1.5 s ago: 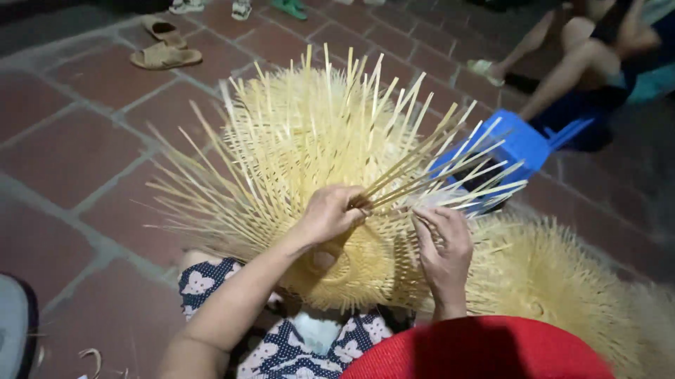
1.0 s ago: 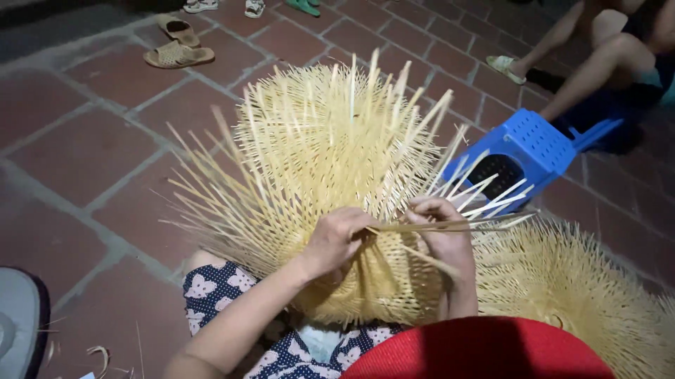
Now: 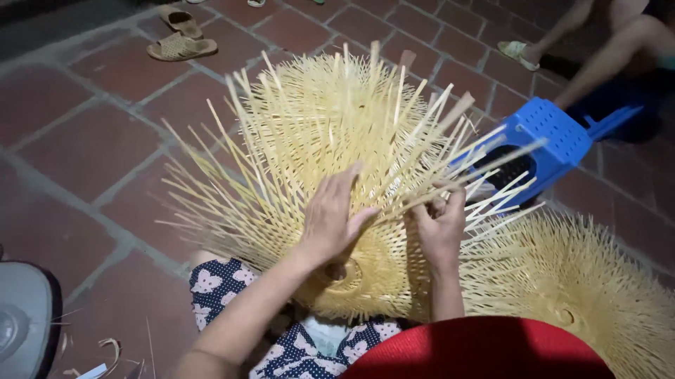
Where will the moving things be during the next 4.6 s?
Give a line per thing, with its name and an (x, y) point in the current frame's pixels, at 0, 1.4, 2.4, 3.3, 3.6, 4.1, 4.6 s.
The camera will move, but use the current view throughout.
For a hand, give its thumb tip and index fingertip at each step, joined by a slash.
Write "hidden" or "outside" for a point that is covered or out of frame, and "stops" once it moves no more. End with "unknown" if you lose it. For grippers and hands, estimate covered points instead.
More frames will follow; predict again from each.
left hand: (377, 210)/(364, 180) (358, 222)/(357, 230) (369, 227)/(370, 224) (369, 227)/(368, 224) (365, 222)/(361, 222) (363, 222)/(357, 217) (350, 213)/(339, 208)
right hand: (414, 198)/(432, 187) (406, 226)/(407, 217) (383, 204)/(386, 196) (381, 203)/(382, 192) (384, 209)/(385, 202) (394, 208)/(389, 195) (399, 193)/(399, 183)

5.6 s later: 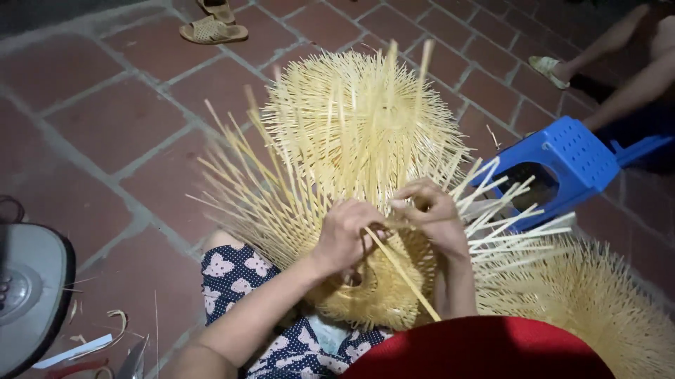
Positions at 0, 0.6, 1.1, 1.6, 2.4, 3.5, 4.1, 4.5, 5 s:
partly woven bamboo basket with long loose strips: (369, 249) (372, 253) (371, 248) (374, 251) (371, 246) (379, 246) (396, 206) (375, 228) (372, 247)
left hand: (393, 228)/(383, 225) (390, 226)/(387, 225) (388, 223)/(381, 223) (387, 226)/(386, 225) (374, 213)/(368, 218) outside (380, 162)/(369, 160) (379, 192)/(368, 185) (388, 223)/(375, 181)
right hand: (398, 205)/(401, 199) (401, 203)/(410, 192) (396, 205)/(400, 198) (399, 194)/(408, 183) (406, 200)/(403, 189) (404, 197)/(407, 194) (461, 166)/(457, 174) (446, 200)/(438, 201) (421, 204)/(421, 200)

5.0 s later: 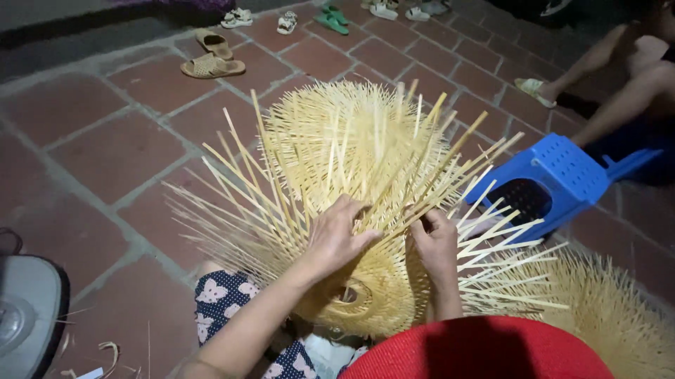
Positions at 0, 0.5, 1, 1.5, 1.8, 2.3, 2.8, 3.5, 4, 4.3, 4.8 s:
partly woven bamboo basket with long loose strips: (365, 260) (368, 264) (368, 267) (368, 271) (370, 270) (370, 269) (374, 273) (374, 273) (372, 267) stops
left hand: (379, 235)/(365, 197) (378, 235)/(376, 234) (379, 240)/(383, 244) (375, 251)/(384, 249) (374, 254)/(387, 251) (385, 246)/(385, 249) (387, 251)/(390, 256) (387, 251)/(390, 253) (385, 248)/(386, 248) (380, 237)/(373, 241) (389, 251)/(385, 243)
right hand: (411, 217)/(410, 213) (418, 213)/(416, 211) (418, 234)/(417, 226) (409, 229)/(407, 220) (404, 231)/(407, 231) (405, 220)/(431, 194) (399, 222)/(401, 209) (402, 220)/(414, 212) (395, 227)/(399, 222) (407, 233)/(403, 227) (401, 213)/(407, 211)

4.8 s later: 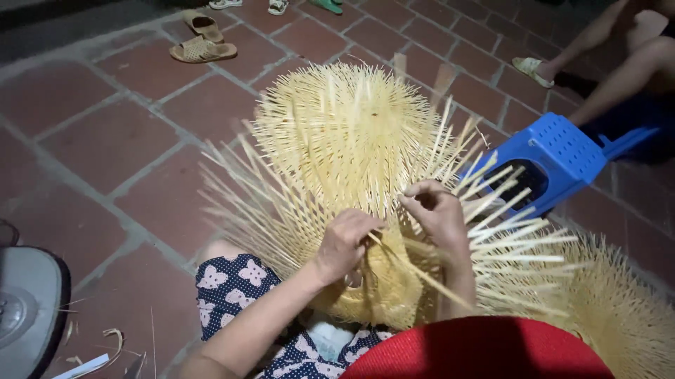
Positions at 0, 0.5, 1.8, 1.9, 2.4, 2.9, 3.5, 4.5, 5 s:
left hand: (391, 238)/(386, 230) (379, 223)/(370, 222) (383, 232)/(376, 228) (381, 227)/(382, 220) (375, 224)/(363, 222) (383, 231)/(377, 230) (381, 226)/(374, 229) stops
right hand: (402, 199)/(408, 197) (404, 221)/(405, 218) (400, 206)/(399, 192) (405, 204)/(410, 181) (414, 196)/(414, 193) (411, 205)/(418, 196) (411, 223)/(415, 213) (401, 200)/(405, 196) (411, 221)/(412, 212)

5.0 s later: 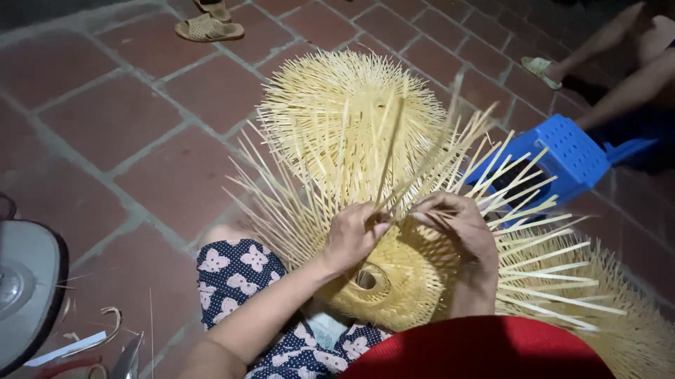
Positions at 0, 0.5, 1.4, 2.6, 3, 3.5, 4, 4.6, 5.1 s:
partly woven bamboo basket with long loose strips: (384, 251) (386, 250) (384, 243) (366, 241) (365, 246) (367, 249) stops
left hand: (386, 221)/(382, 221) (390, 225)/(390, 226) (368, 206)/(358, 188) (388, 223)/(384, 208) (378, 224)/(378, 219) (379, 222)/(388, 216) (375, 225)/(387, 221) (386, 238)/(401, 229) (383, 229)/(390, 230)
right hand: (419, 219)/(420, 210) (401, 198)/(402, 196) (412, 192)/(413, 192) (423, 211)/(428, 204) (418, 219)/(422, 212) (420, 212)/(426, 206) (431, 233)/(436, 216) (414, 206)/(429, 198) (410, 214)/(413, 214)

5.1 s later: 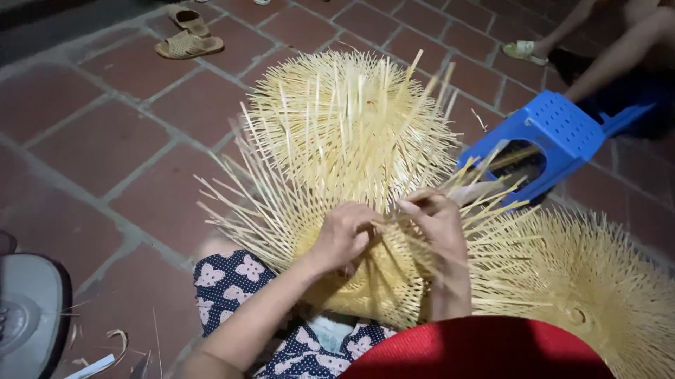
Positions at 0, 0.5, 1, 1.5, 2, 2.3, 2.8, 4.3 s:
left hand: (375, 223)/(382, 224) (382, 223)/(380, 226) (392, 231)/(389, 232) (388, 228)/(385, 230) (377, 220)/(374, 221) (369, 221)/(369, 225) (377, 208)/(358, 178) (388, 226)/(386, 228)
right hand: (402, 206)/(406, 205) (404, 199)/(421, 178) (390, 199)/(399, 184) (390, 205)/(397, 206) (414, 214)/(414, 209) (410, 201)/(409, 186) (414, 198)/(425, 188) (392, 207)/(401, 194)

